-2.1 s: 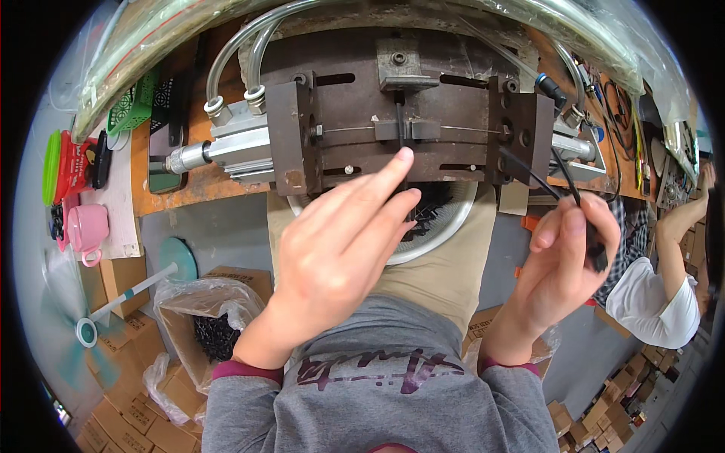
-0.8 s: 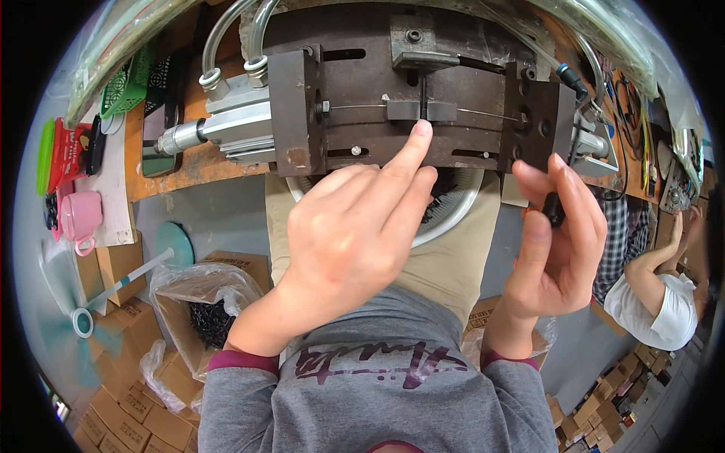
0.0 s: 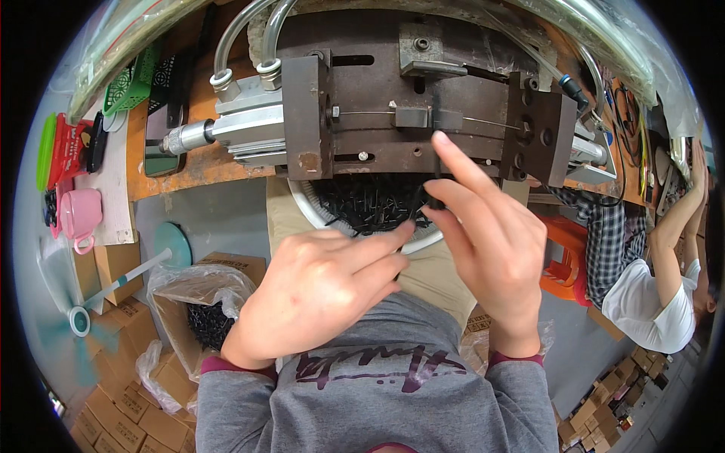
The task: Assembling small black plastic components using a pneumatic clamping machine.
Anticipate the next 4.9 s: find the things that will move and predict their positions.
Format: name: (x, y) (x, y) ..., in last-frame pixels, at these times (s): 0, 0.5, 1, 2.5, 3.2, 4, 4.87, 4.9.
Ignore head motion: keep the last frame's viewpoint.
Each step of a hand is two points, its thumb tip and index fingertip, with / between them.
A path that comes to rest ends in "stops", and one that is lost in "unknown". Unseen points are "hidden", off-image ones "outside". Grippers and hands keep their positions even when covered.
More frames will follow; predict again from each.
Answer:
black plastic stem with cap: (436, 142) (432, 126) hidden hidden hidden hidden hidden hidden
black plastic stem with cap: hidden hidden hidden (364, 229) (373, 259) (350, 240) (339, 244) (339, 244)
black plastic stem with cap: hidden hidden hidden hidden (425, 255) (361, 233) (345, 233) (346, 233)
left hand: (389, 290)/(391, 265) (359, 254)/(358, 240) (350, 220)/(349, 204) (384, 241)/(383, 231) (401, 291)/(406, 258) (361, 240)/(371, 253) (368, 248)/(367, 233) (369, 248)/(368, 234)
right hand: (442, 207)/(449, 187) (438, 200)/(445, 186) (434, 190)/(436, 189) (440, 209)/(435, 200) (421, 275)/(421, 279) (418, 206)/(421, 201) (409, 204)/(413, 204) (410, 206)/(414, 205)

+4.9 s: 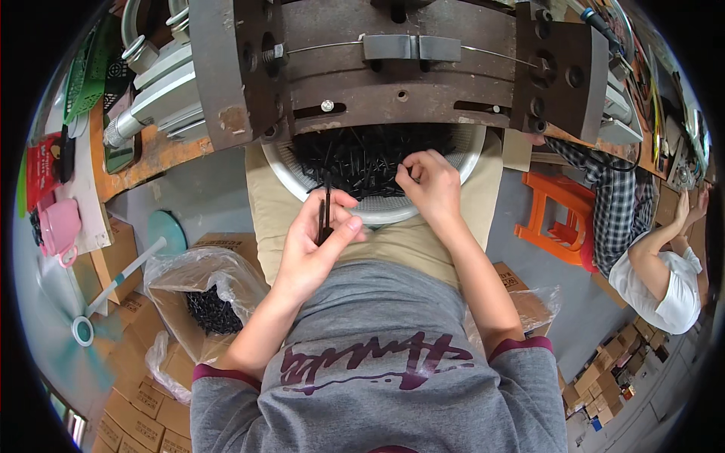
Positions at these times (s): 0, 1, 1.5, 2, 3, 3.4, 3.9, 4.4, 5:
black plastic stem with cap: (322, 217) (349, 225) (348, 247) (359, 263) hidden hidden hidden hidden hidden
black plastic stem with cap: (328, 204) (382, 221) (389, 248) (401, 255) (412, 247) (464, 222) (518, 195) (438, 238) (442, 221)
left hand: (357, 220)/(354, 203) (375, 228)/(386, 250) (382, 256)/(392, 281) (392, 275)/(401, 284) (400, 285)/(402, 256) unknown
right hand: (404, 168)/(408, 166) (442, 169)/(442, 162) (447, 152)/(439, 146) (422, 222)/(404, 222) (459, 185)/(434, 197) unknown

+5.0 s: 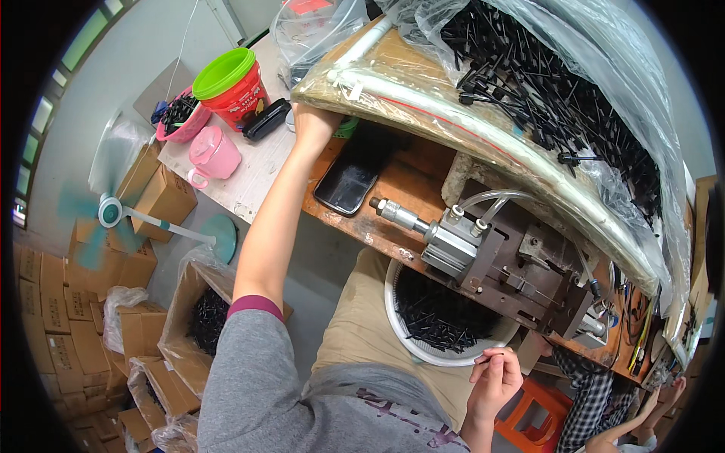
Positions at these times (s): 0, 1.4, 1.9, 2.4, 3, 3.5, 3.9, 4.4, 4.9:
black plastic stem with cap: (485, 360) (485, 354) (485, 355) (485, 360) (484, 361) (504, 301) (518, 277) (517, 276) hidden
black plastic stem with cap: hidden hidden hidden hidden hidden hidden (565, 155) (611, 241) (517, 288)
left hand: (342, 95)/(337, 80) (453, 383)/(470, 367) (449, 384)/(462, 370) (449, 387)/(461, 372) (449, 388)/(461, 373) (475, 354)/(487, 333) (489, 326)/(501, 314) (488, 324)/(500, 312) (533, 167)/(544, 151)
right hand: (495, 355)/(485, 353) (520, 328)/(504, 330) (520, 333)/(504, 329) (514, 340)/(503, 335) (509, 342)/(500, 337) (551, 310)/(557, 297) (570, 159)/(571, 143) (600, 250)/(616, 227) (500, 337)/(508, 324)

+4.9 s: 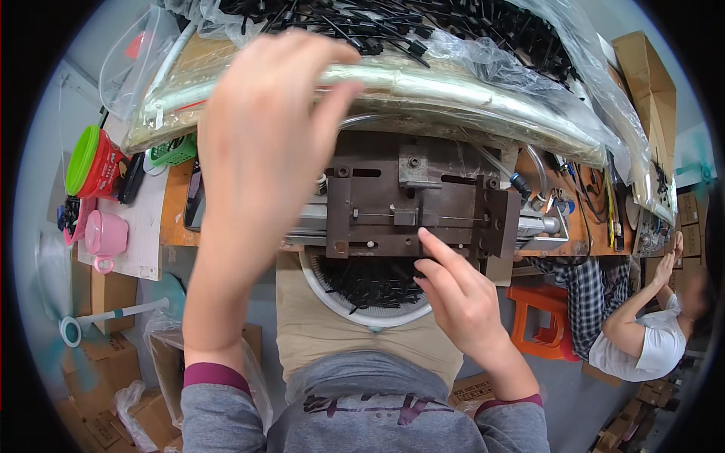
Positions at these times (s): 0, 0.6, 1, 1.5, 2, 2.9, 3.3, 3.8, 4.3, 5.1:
black plastic stem with cap: hidden (356, 35) (354, 80) (416, 219) (416, 210) hidden hidden hidden hidden hidden
bunch of black plastic stems: hidden hidden hidden (419, 30) outside (484, 257) (517, 259) (504, 274) (495, 271) (525, 265)
black plastic stem with cap: hidden hidden hidden hidden hidden (428, 253) (415, 214) (416, 215) hidden hidden
black plastic stem with cap: hidden hidden hidden hidden hidden hidden hidden hidden (448, 290) (411, 222)
left hand: (342, 83)/(344, 57) (357, 43)/(341, 29) (347, 153)/(370, 112) (408, 292)/(413, 274) (408, 274)/(412, 258) (406, 309)/(421, 286) (403, 277)/(412, 260) (435, 299)/(443, 251) (419, 311)/(427, 285) (406, 289)/(409, 269)
right hand: (427, 283)/(426, 267) (419, 274)/(427, 257) (354, 34)/outside (423, 51)/(426, 29) (475, 1)/(475, 3) (485, 237)/(489, 218) (489, 247)/(502, 229) (478, 279)/(476, 265) (462, 284)/(459, 271) (492, 268)/(492, 255)

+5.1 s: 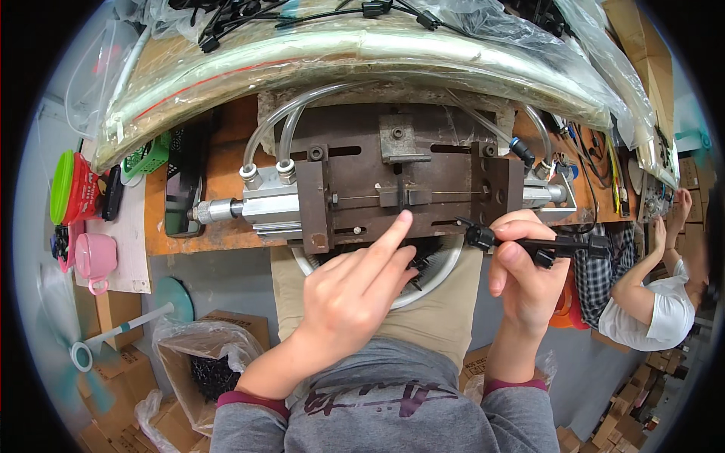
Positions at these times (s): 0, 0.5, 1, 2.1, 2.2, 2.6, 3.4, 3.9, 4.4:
bunch of black plastic stems: (535, 245) (527, 258) (551, 251) (491, 276) (496, 270) (516, 265) (494, 278) (510, 252) (477, 239)
black plastic stem with cap: hidden hidden hidden (461, 297) (459, 283) (411, 224) (406, 203) hidden hidden
left hand: (403, 276)/(404, 255) (409, 263)/(409, 242) (415, 327)/(422, 296) (434, 349)/(447, 315) (426, 320)/(434, 289) (405, 277)/(401, 262) (414, 287)/(418, 255) (409, 273)/(414, 251) (406, 259)/(408, 238)
right hand: (497, 250)/(497, 234) (490, 268)/(492, 250) (509, 243)/(507, 228) (478, 248)/(483, 221) (489, 242)/(496, 215) (498, 234)/(514, 212) (481, 262)/(498, 257) (452, 271)/(502, 226) (447, 286)/(468, 263)

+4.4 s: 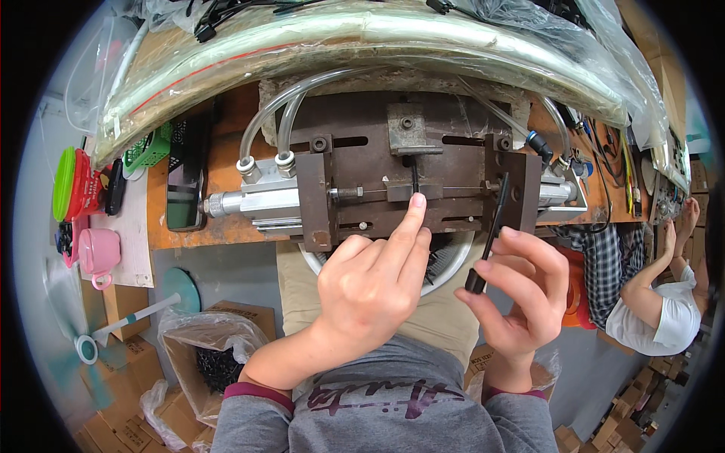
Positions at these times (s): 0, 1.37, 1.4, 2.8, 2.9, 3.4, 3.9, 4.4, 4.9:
bunch of black plastic stems: hidden outside outside (454, 123) (428, 181) (460, 231) (510, 254) (504, 260) (472, 262)
black plastic stem with cap: hidden hidden hidden hidden hidden (415, 239) (416, 192) (415, 187) (415, 208)
left hand: (414, 257)/(417, 235) (412, 343)/(434, 287) (410, 345)/(433, 287) (422, 302)/(416, 283) (432, 280)/(441, 259) (418, 298)/(422, 275) (421, 255)/(420, 235) (419, 256)/(418, 236) (449, 315)/(450, 294)
right hand: (456, 287)/(480, 264) (358, 1)/outside outside (449, 111)/(419, 70) (428, 181)/(407, 137) (470, 254)/(458, 204) (505, 266)/(488, 258) (501, 266)/(487, 270) (467, 271)/(457, 284)

